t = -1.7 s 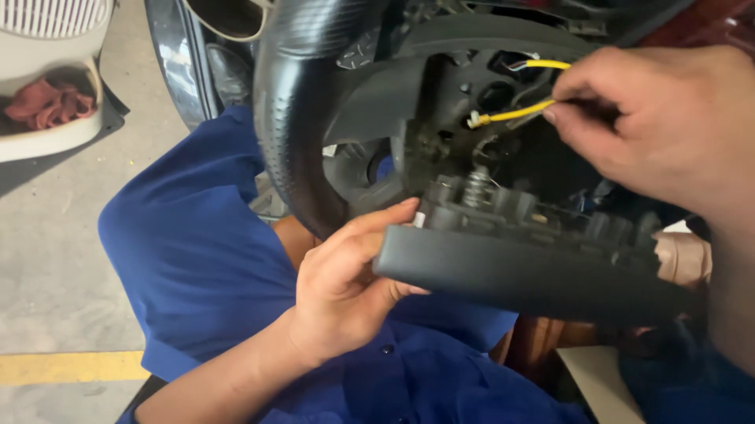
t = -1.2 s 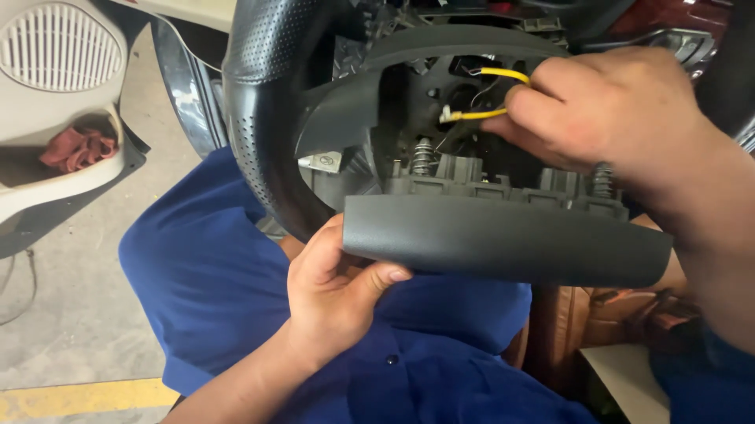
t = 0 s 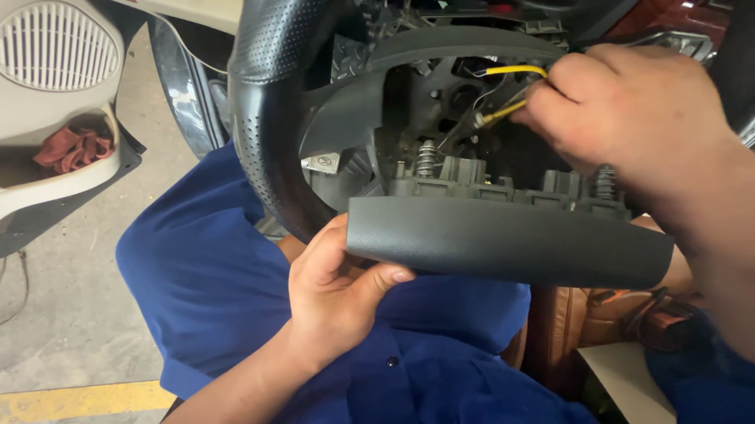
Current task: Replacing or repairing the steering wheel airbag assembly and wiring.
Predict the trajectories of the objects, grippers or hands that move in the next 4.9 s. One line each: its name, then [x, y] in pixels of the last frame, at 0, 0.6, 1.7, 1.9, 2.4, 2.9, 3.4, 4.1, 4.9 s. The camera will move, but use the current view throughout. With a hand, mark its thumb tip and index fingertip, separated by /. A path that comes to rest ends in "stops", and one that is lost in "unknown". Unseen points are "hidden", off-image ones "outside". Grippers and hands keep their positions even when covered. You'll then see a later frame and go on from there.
black Ford airbag module: [507, 228] [511, 230] [517, 229] [517, 227] [516, 227] [507, 232] [511, 234] [490, 219] [486, 177]
yellow airbag wire with connector: [537, 73] [543, 70] [549, 69] [551, 68] [550, 69] [545, 82] [535, 124] hidden hidden
left hand: [408, 274]/[392, 235] [408, 276]/[388, 232] [414, 274]/[398, 231] [414, 272]/[398, 229] [414, 275]/[397, 229] [410, 277]/[389, 247] [413, 278]/[394, 237] [407, 245]/[392, 208] [417, 208]/[343, 199]
right hand: [536, 116]/[558, 104] [553, 115]/[543, 92] [580, 98]/[586, 96] [585, 97]/[582, 91] [585, 106]/[589, 95] [561, 101]/[570, 80] [629, 123]/[622, 99] [580, 234]/[584, 201] [552, 199]/[581, 195]

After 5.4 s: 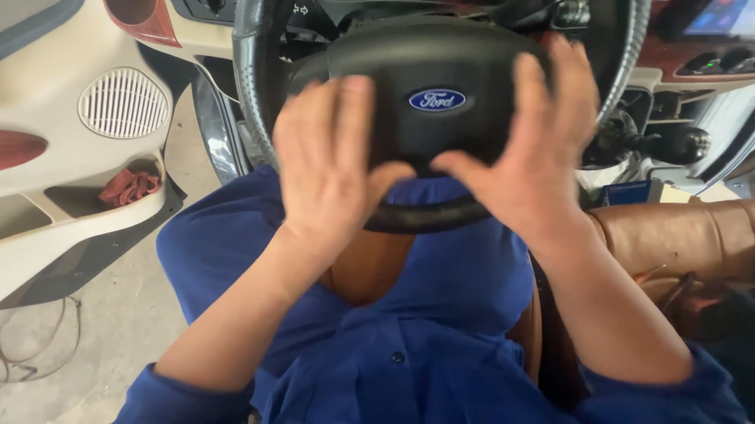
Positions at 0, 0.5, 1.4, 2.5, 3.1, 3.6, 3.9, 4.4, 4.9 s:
black Ford airbag module: [436, 97] [426, 124] [433, 141] [423, 146] [398, 144] [406, 128] [413, 125] [417, 129] [426, 109]
left hand: [405, 175]/[363, 87] [416, 199]/[401, 107] [411, 187]/[409, 105] [410, 179]/[425, 130] [388, 245]/[385, 187] [377, 175]/[420, 175] [387, 172]/[427, 176] [382, 185]/[427, 181] [380, 177]/[418, 164]
right hand: [449, 156]/[524, 65] [412, 205]/[446, 64] [411, 196]/[466, 68] [418, 182]/[454, 84] [409, 202]/[429, 83] [380, 174]/[394, 51] [383, 168]/[406, 51] [391, 160]/[400, 52] [420, 142]/[424, 44]

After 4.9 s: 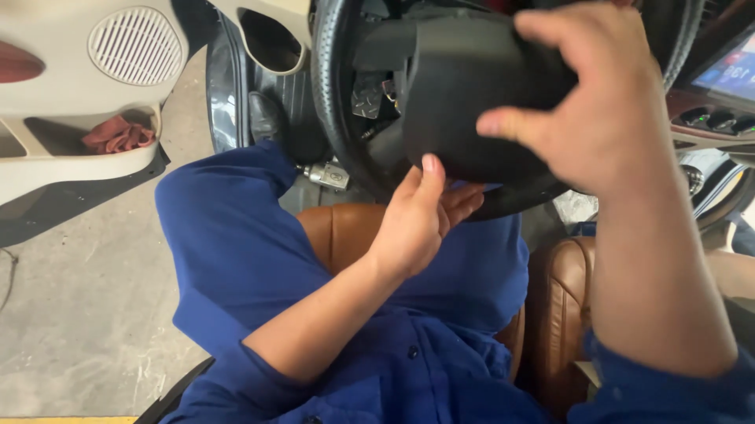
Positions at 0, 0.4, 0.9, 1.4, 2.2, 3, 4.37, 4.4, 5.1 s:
black Ford airbag module: [495, 100] [493, 146] [499, 175] [491, 184] [484, 190] [495, 175] [493, 182] [495, 183] [499, 189]
thin black wire with brass terminal: hidden hidden hidden [512, 78] [523, 78] [512, 78] [520, 23] [523, 22] [546, 21]
left hand: [428, 158]/[460, 153] [421, 181]/[459, 179] [380, 148]/[456, 170] [403, 169]/[449, 185] [387, 163]/[427, 181] [488, 238]/[432, 137] [482, 253]/[432, 152] [482, 252]/[433, 153] [486, 255]/[441, 158]
right hand: [491, 127]/[527, 36] [474, 186]/[530, 126] [479, 212]/[495, 192] [635, 129]/[638, 111] [522, 116]/[519, 103] [512, 107]/[514, 103] [545, 20]/[544, 11] [545, 22]/[544, 13] [557, 36]/[560, 30]

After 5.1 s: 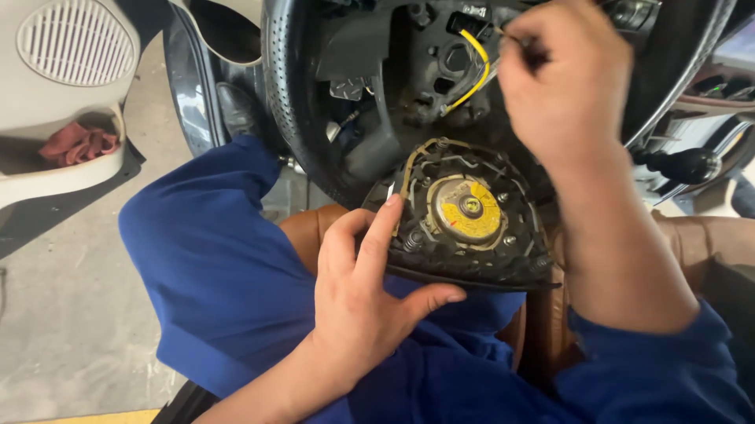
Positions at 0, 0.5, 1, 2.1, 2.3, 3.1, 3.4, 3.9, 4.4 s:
black Ford airbag module: [464, 217] [471, 220] [479, 207] [468, 223] stops
thin black wire with brass terminal: [500, 32] [551, 108] [514, 92] [522, 70] [523, 71] [515, 89] [504, 93] [516, 98] [509, 110]
thin black wire with silver terminal: [438, 66] [438, 66] [438, 66] [450, 66] [457, 68] [432, 70] [408, 87] [424, 107] [423, 109]
left hand: [453, 296]/[394, 202] [453, 299]/[400, 203] [471, 266]/[430, 179] [486, 76]/[487, 56] [488, 83]/[486, 62] [450, 82]/[452, 63] [407, 127]/[409, 109] [424, 133]/[425, 121] [434, 136]/[433, 126]
right hand: [516, 43]/[518, 37] [555, 87]/[557, 70] [523, 89]/[524, 72] [523, 78]/[525, 77] [520, 79]/[524, 75] [525, 78]/[526, 73] [526, 74]/[525, 68] [532, 94]/[531, 86] [509, 104]/[510, 93]

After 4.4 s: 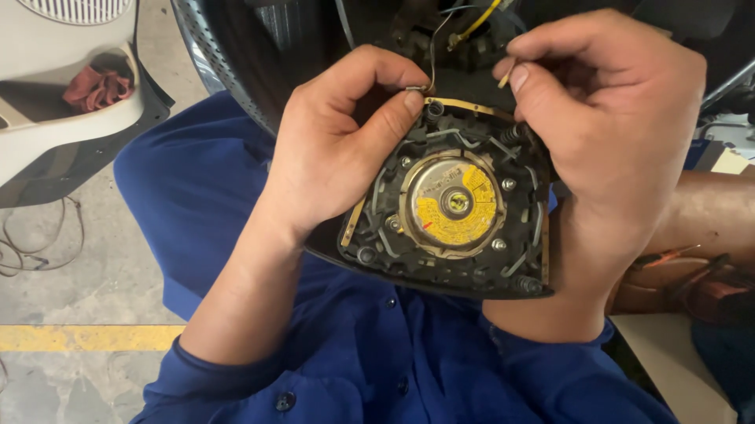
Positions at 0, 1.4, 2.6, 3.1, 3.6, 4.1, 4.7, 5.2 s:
thin black wire with brass terminal: [510, 65] [488, 57] [511, 77] [517, 46] [505, 68] [503, 72] [491, 86] [497, 77]
left hand: [419, 100]/[418, 86] [432, 108]/[432, 93] [463, 102]/[469, 88] stops
right hand: [520, 54]/[522, 37] [488, 111]/[494, 104] [540, 128]/[539, 107] [523, 99]/[527, 83] [516, 114]/[526, 102] [517, 115]/[526, 108] [506, 121]/[513, 108] [509, 127]/[514, 114]

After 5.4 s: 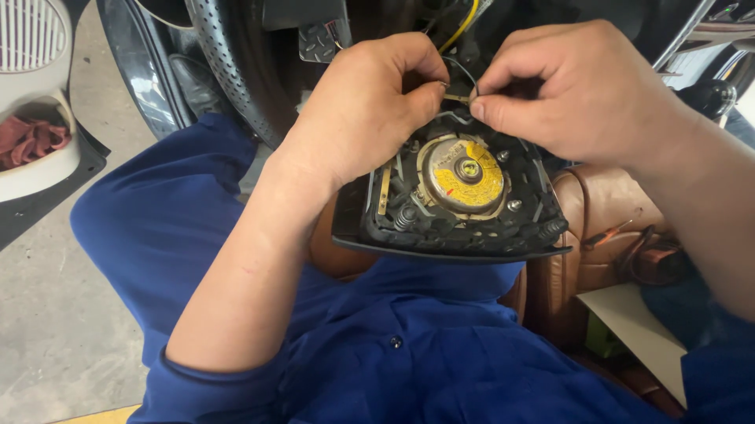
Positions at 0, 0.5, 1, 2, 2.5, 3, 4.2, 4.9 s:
black Ford airbag module: [460, 178] [460, 178] [460, 178] [460, 178] [460, 178] [460, 178] [439, 193] [434, 181]
thin black wire with brass terminal: [466, 69] [464, 66] [464, 62] hidden hidden hidden hidden [450, 77]

